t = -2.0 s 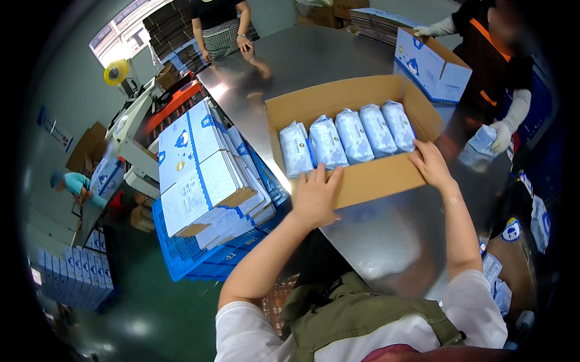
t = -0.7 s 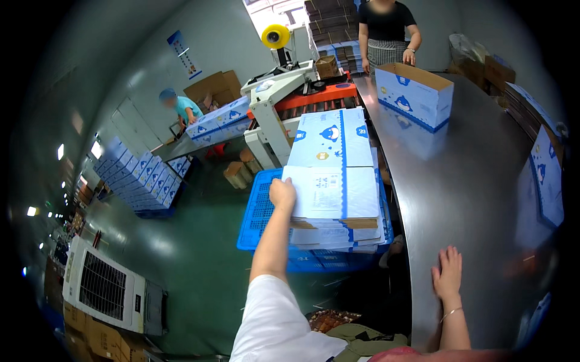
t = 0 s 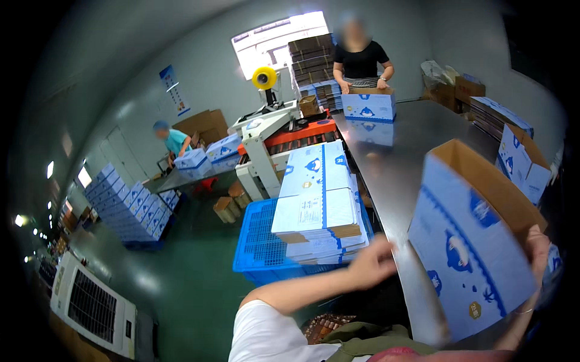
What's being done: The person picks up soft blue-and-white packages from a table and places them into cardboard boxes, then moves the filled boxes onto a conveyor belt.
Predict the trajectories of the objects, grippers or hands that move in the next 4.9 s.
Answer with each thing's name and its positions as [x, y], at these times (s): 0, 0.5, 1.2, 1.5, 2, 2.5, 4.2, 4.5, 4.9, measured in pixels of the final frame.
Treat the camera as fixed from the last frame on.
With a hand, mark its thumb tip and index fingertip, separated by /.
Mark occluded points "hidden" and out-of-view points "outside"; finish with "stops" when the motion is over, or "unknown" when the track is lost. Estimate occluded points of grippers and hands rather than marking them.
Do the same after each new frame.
blue printed cardboard box: [471, 237] [466, 244] [465, 241] [493, 228] [475, 246] [454, 243] [438, 222] [433, 223] [445, 227]
blue-and-white wipes pack: hidden hidden hidden hidden hidden [543, 268] [544, 279] [524, 290] [541, 227]
left hand: [397, 270]/[396, 254] [419, 234]/[429, 222] [405, 207]/[388, 199] [461, 274]/[467, 259] [453, 268]/[457, 255] [410, 209]/[402, 204] [398, 190]/[393, 184] [398, 189]/[391, 184] [414, 188]/[402, 186]
right hand: [510, 256]/[511, 258] [488, 272]/[493, 271] [495, 291]/[507, 258] [513, 302]/[517, 284] [479, 280]/[478, 270] [447, 307]/[459, 278] [532, 284]/[545, 261] [512, 303]/[525, 283] [528, 257]/[542, 236]

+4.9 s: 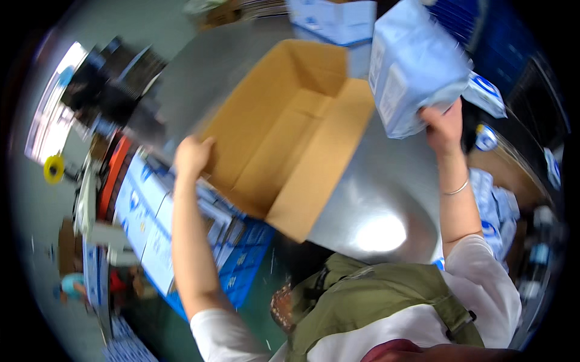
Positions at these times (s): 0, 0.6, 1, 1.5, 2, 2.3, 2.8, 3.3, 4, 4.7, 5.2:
blue printed cardboard box: [281, 136] [281, 135] [264, 123] stops
blue-and-white wipes pack: [417, 68] [224, 175] stops
blue-and-white wipes pack: [484, 94] [484, 94] [484, 94] [484, 94] [443, 137] [443, 174] [384, 219] [382, 215] [397, 165] [375, 182] [199, 185]
blue-and-white wipes pack: [553, 168] [553, 168] [553, 168] [446, 75] [431, 133] [427, 150] [367, 184] [368, 186] [353, 184] [349, 196] [357, 189]
blue-and-white wipes pack: hidden hidden [448, 95] [448, 95] [448, 95] [448, 95] [448, 95] [448, 95] [448, 95] [403, 178] [397, 154]
blue-and-white wipes pack: hidden hidden hidden [565, 160] [565, 160] [565, 160] [565, 160] [565, 160] [456, 68] [418, 132] [412, 131]
left hand: [213, 139]/[203, 147] [204, 147]/[198, 145] [341, 190]/[348, 162] [326, 205]/[315, 186] [324, 204]/[314, 186] [326, 204]/[316, 182] [340, 228]/[338, 176] [343, 218]/[337, 166] [378, 195]/[366, 172] [372, 219]/[370, 190] [314, 227]/[315, 224]
right hand: [416, 109]/[419, 70] [346, 185]/[344, 161] [373, 194]/[375, 170] [452, 98]/[447, 67] [432, 175]/[428, 137] [418, 190]/[418, 138] [346, 201]/[341, 159] [417, 149]/[420, 120] [460, 95]/[454, 67] [408, 180]/[409, 132] [403, 141]/[395, 115]

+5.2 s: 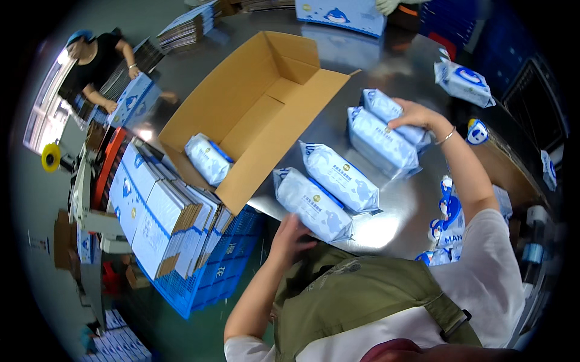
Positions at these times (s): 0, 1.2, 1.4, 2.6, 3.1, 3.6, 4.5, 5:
blue printed cardboard box: [249, 118] [256, 116] [273, 134] [141, 91] stops
blue printed cardboard box: hidden [116, 220] [116, 220] [146, 211] [109, 191] [259, 156] [338, 142] [363, 83]
blue-and-white wipes pack: [382, 143] [267, 95] [267, 95] hidden hidden hidden hidden hidden
blue-and-white wipes pack: [395, 118] [283, 77] [283, 77] hidden hidden hidden hidden hidden
left hand: [295, 212]/[298, 211] [273, 175]/[244, 147] [244, 216]/[243, 183] [154, 253]/[149, 264] [131, 222]/[124, 223] [257, 250]/[247, 238] [197, 163]/[178, 154] [284, 156]/[281, 128]
right hand: [389, 129]/[383, 105] [306, 95]/[306, 81] [369, 175]/[360, 147] [247, 183]/[232, 168] [282, 183]/[277, 173] [387, 62]/[392, 73] [332, 180]/[318, 125] [352, 178]/[350, 164]

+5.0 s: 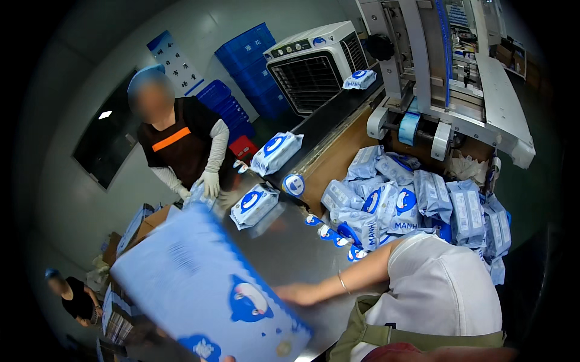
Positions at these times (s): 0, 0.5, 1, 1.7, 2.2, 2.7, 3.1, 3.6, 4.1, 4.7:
blue printed cardboard box: [208, 290] [244, 302] [235, 329] [222, 335] [235, 342] [229, 334] [230, 332] [213, 342] stops
blue-and-white wipes pack: [360, 80] [360, 80] [360, 80] [360, 80] [277, 185] [213, 272] outside outside stops
blue-and-white wipes pack: hidden hidden [246, 209] [246, 209] [246, 209] [246, 209] [246, 209] [246, 209] [246, 209] [275, 272]
blue-and-white wipes pack: hidden hidden hidden hidden hidden hidden hidden [271, 154] [243, 183] [230, 268]
left hand: [232, 353]/[216, 344] [212, 352]/[182, 346] outside outside outside outside outside [234, 347]/[219, 340] [281, 334]/[262, 335] [282, 335]/[266, 335]
right hand: [283, 313]/[274, 308] [270, 311]/[263, 311] [282, 320]/[258, 316] [240, 266]/[220, 259] unknown

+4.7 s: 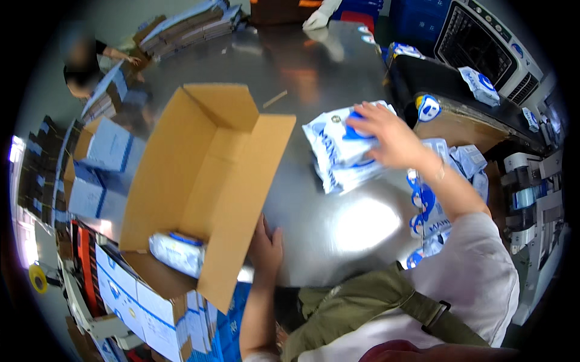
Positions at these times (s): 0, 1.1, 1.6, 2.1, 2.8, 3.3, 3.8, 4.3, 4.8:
blue printed cardboard box: [201, 190] [201, 190] [201, 190] [201, 190] [201, 190] [201, 190] [201, 190] [197, 222] [194, 231]
blue-and-white wipes pack: [353, 172] [319, 280] [313, 277] [312, 280] [305, 286] [297, 280] [113, 232] [184, 218] [184, 218]
blue-and-white wipes pack: [346, 136] [333, 253] [336, 236] [328, 232] [332, 257] [323, 272] [141, 193] [194, 226] [194, 226]
blue-and-white wipes pack: [479, 86] [479, 86] [479, 86] [479, 86] [371, 202] [341, 228] [167, 131] [189, 258] [189, 258]
blue-and-white wipes pack: [531, 119] [531, 119] [464, 73] [378, 41] [371, 169] [353, 206] hidden [181, 304] [181, 304]
left hand: [279, 231]/[262, 217] [323, 292]/[303, 244] [335, 236]/[314, 216] [334, 238]/[314, 217] [350, 264]/[338, 237] [307, 286]/[297, 271] [147, 282]/[110, 239] [236, 271]/[215, 246] [160, 311]/[136, 308]
right hand: [371, 159]/[349, 127] [328, 205]/[322, 189] [461, 87]/[459, 58] [376, 66]/[364, 42] [381, 191]/[365, 143] [357, 191]/[339, 164] [335, 45]/[333, 13] [289, 187]/[275, 166] [288, 227]/[294, 190]

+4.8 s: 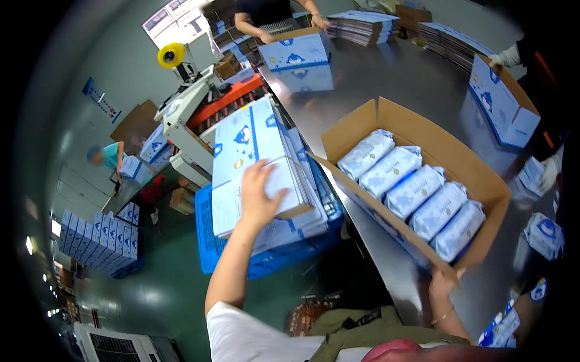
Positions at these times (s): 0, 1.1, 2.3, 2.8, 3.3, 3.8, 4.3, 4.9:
blue printed cardboard box: [412, 190] [259, 67] [259, 67] [259, 67] [259, 67] [259, 67] hidden hidden
blue printed cardboard box: [254, 163] [295, 208] [396, 238] [452, 217] [471, 241] [438, 220] [435, 184] [429, 178]
left hand: [284, 192]/[274, 167] [328, 302]/[334, 303] [390, 194]/[371, 160] [385, 220]/[373, 206] [456, 238]/[451, 228] [386, 172]/[376, 158] [372, 160]/[360, 159] [343, 154]/[339, 148]
right hand: [430, 257]/[456, 241] [407, 205]/[409, 186] unknown

